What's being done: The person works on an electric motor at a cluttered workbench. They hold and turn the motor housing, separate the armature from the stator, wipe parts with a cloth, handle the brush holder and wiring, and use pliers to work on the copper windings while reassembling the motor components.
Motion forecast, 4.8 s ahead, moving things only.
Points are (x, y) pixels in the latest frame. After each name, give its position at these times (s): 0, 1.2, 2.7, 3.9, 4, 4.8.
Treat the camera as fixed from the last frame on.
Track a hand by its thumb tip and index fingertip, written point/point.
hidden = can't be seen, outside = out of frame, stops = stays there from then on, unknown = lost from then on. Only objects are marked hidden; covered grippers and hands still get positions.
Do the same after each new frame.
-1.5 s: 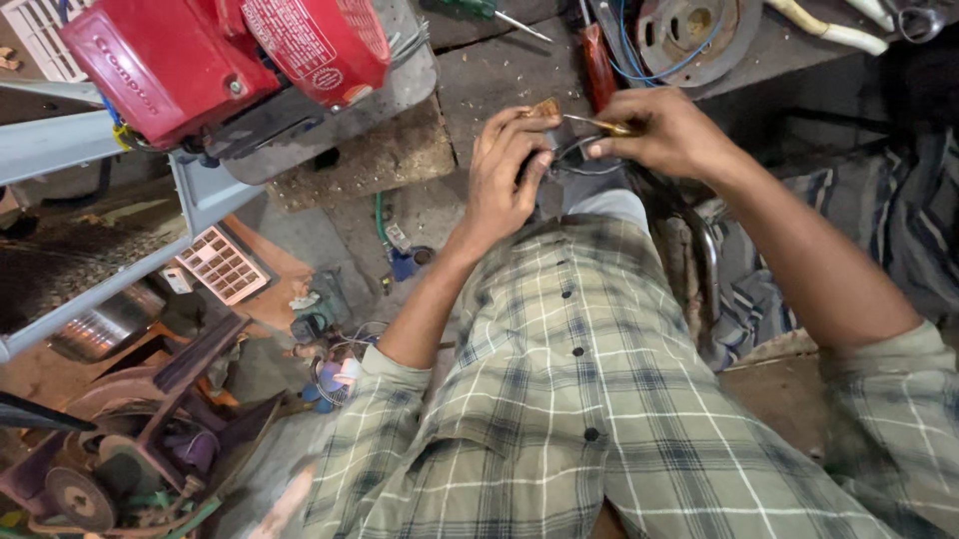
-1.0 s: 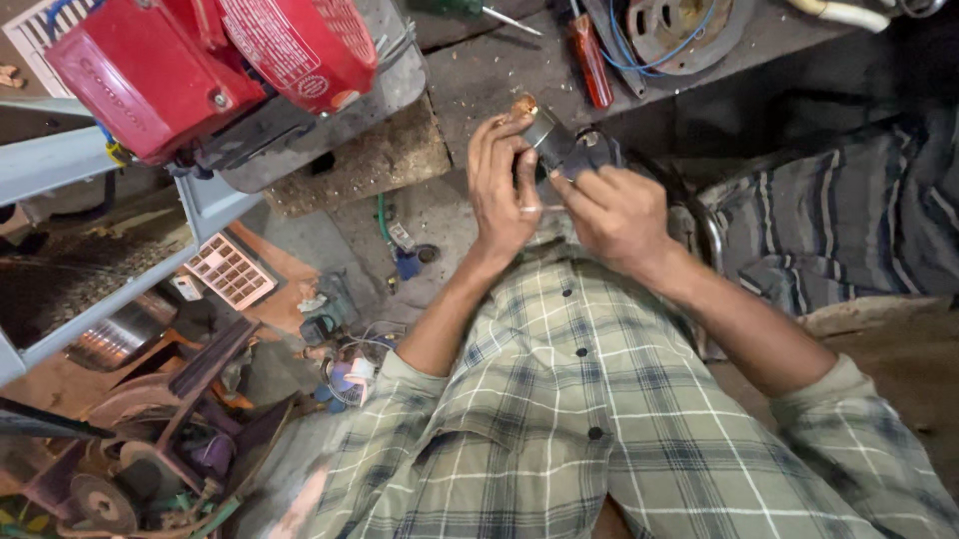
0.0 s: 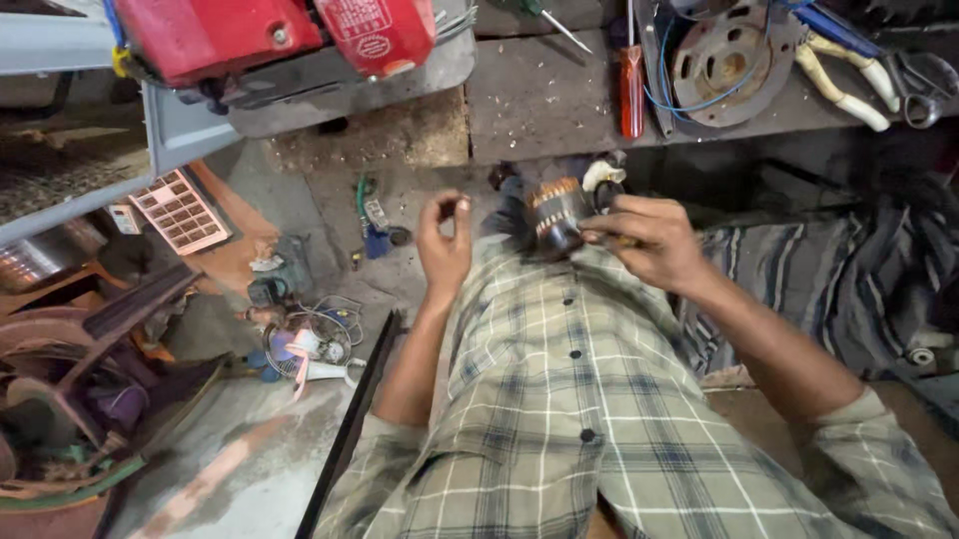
copper-wound motor stator with housing: (557, 217) (523, 144) (573, 179) (577, 180) (578, 175) (537, 159)
yellow-handled screwdriver: (617, 240) (691, 165) (639, 179) (641, 161) (641, 157) (629, 152)
white cylindrical capacitor: (602, 177) (620, 131) stops
crumpled clear plastic wrap: (602, 169) (618, 129) stops
left hand: (464, 205)/(462, 200) (554, 172)/(499, 112) (572, 233)/(562, 126) (567, 226)/(565, 126) (565, 225)/(561, 124) (527, 195)/(526, 123)
right hand: (603, 240)/(584, 220) (646, 148)/(657, 124) (584, 214)/(611, 113) (583, 197)/(607, 115) (583, 195)/(609, 116) (584, 165)/(603, 105)

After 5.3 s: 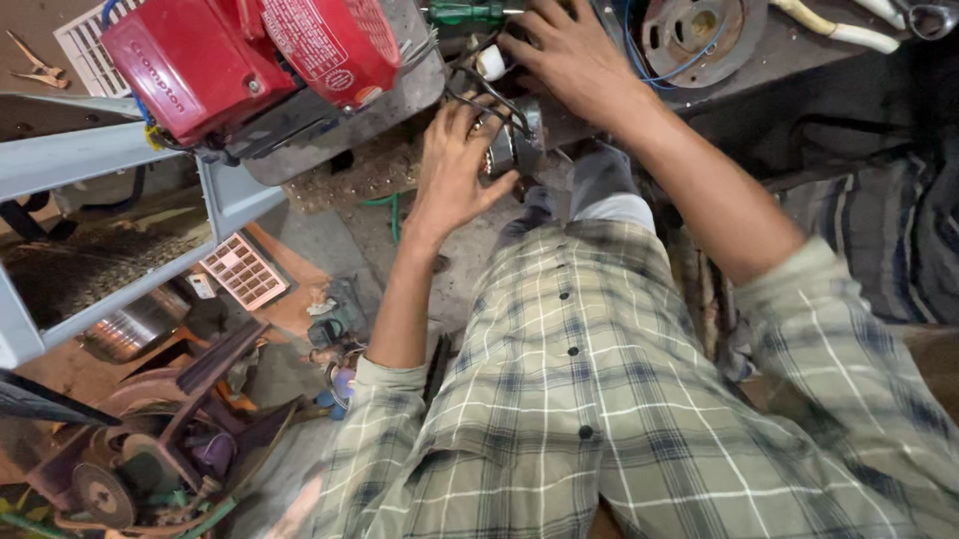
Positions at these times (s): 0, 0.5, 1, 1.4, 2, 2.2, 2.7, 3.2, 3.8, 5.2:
copper-wound motor stator with housing: (509, 142) (507, 119) (519, 57) stops
yellow-handled screwdriver: (572, 78) (538, 33) (538, 33) (538, 33) (538, 33) (538, 33) hidden hidden hidden hidden
white cylindrical capacitor: (491, 61) outside outside outside outside outside outside outside (443, 30) (357, 19)
crumpled clear plastic wrap: (479, 66) outside outside hidden outside outside outside outside (608, 15) outside
left hand: (514, 177)/(502, 113) (509, 148)/(491, 88) (576, 45)/(557, 8) outside outside outside outside outside (374, 58)/outside (295, 40)/outside
right hand: (530, 71)/(515, 36) outside outside outside outside outside outside outside (602, 0)/outside outside

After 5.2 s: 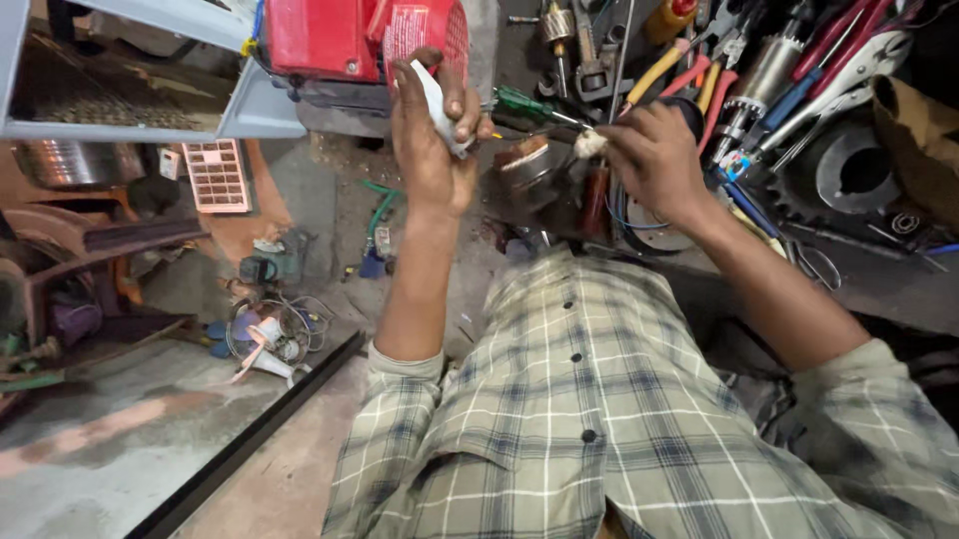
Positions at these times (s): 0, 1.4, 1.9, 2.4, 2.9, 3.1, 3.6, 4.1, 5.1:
white cylindrical capacitor: (439, 108) (535, 180) (550, 189) (571, 202) (616, 181) (622, 183) (623, 188) (613, 173) (620, 186)
crumpled clear plastic wrap: (590, 144) (625, 123) stops
left hand: (393, 77)/(436, 57) (523, 173)/(522, 172) (533, 165)/(529, 176) (558, 176)/(562, 188) (558, 172)/(551, 194) (559, 176)/(553, 196) (563, 213)/(569, 208) (571, 234)/(572, 220) (607, 215)/(601, 198)
right hand: (607, 151)/(601, 132) (539, 207)/(549, 169) (552, 206)/(560, 173) (578, 160)/(590, 186) (615, 146)/(620, 180) (632, 138)/(625, 178) (628, 146)/(619, 184) (614, 132)/(605, 166) (623, 143)/(610, 187)

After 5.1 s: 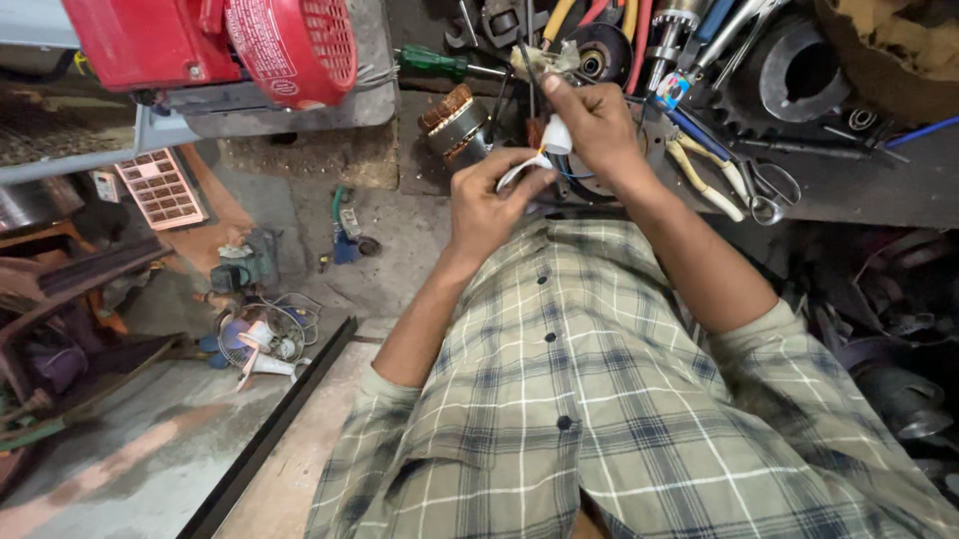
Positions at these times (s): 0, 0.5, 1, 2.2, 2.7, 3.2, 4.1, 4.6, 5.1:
white cylindrical capacitor: (557, 135) (534, 139) (509, 130) (528, 128) (517, 123) (511, 126) (499, 127) (498, 129) (509, 126)
large metal scissors: (757, 172) (757, 172) (757, 172) (590, 211) (596, 215) (604, 207) (598, 206) stops
left hand: (547, 172)/(537, 153) (503, 157)/(511, 149) (479, 149)/(485, 140) (509, 140)/(501, 122) (505, 150)/(497, 132) (501, 152)/(493, 137) (479, 150)/(480, 136) stops
right hand: (553, 83)/(550, 135) (525, 150)/(526, 141) (660, 128)/(668, 107) (624, 288)/(631, 225) (602, 279)/(613, 225) (610, 264)/(619, 212) (613, 257)/(612, 208) (608, 256)/(603, 211) (604, 260)/(604, 218)

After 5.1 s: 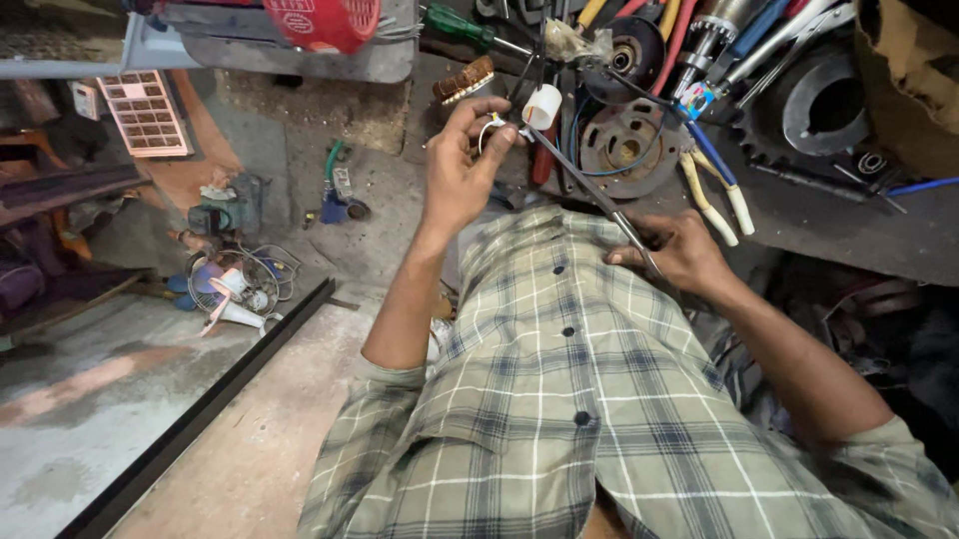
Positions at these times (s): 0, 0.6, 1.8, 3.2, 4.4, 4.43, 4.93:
copper-wound motor stator with housing: (468, 85) (468, 85) (468, 85) (469, 122) (493, 170) (491, 173) (486, 177)
white cylindrical capacitor: (541, 106) (543, 110) (638, 103) stops
crumpled clear plastic wrap: (577, 43) (577, 43) (577, 43) (577, 43) (427, 57) (426, 60) (435, 60)
large metal scissors: (611, 211) (612, 203) (702, 132) (748, 156) stops
left hand: (509, 131)/(502, 106) (514, 138)/(497, 92) outside (474, 114)/(450, 114) (485, 146)/(469, 138) stops
right hand: (610, 262)/(616, 219) (613, 253)/(622, 208) (696, 145)/(716, 97) (474, 181)/(499, 79) (515, 191)/(541, 94) stops

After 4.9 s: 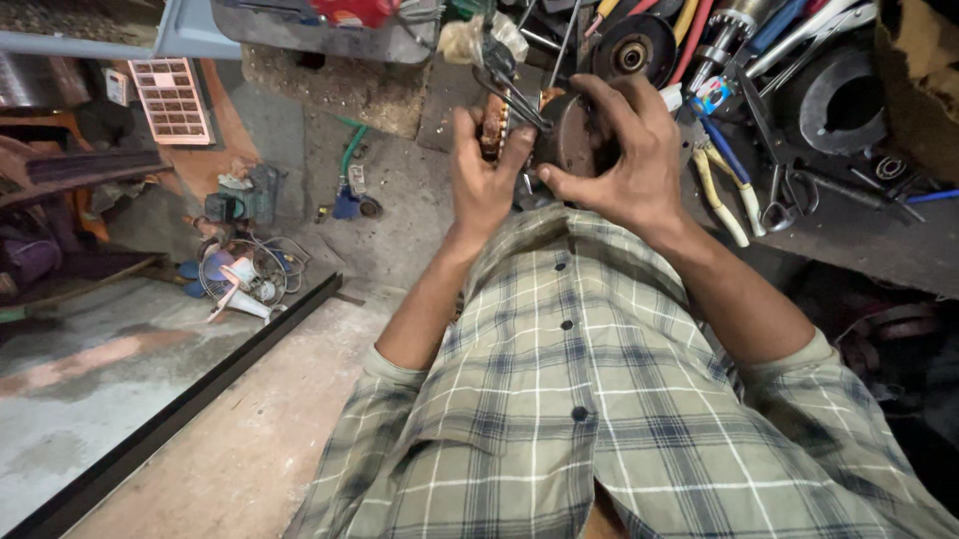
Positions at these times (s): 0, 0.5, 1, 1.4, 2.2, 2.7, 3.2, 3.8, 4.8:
copper-wound motor stator with housing: (542, 132) (548, 137) (539, 124) (512, 110) (543, 162) (531, 158) (541, 162) (485, 188) (489, 180)
crumpled clear plastic wrap: (481, 40) (456, 77) (448, 85) (455, 89) hidden hidden hidden hidden hidden
left hand: (525, 134)/(499, 122) (501, 166)/(500, 132) (517, 137)/(521, 125) (509, 138)/(511, 127) (509, 160)/(521, 154) (481, 163)/(494, 143) (500, 149)/(516, 127) (415, 155)/(486, 117) (469, 201)/(444, 111)
right hand: (547, 176)/(578, 81) (539, 180)/(546, 89) (536, 171)/(558, 88) (498, 133)/(502, 45) unknown

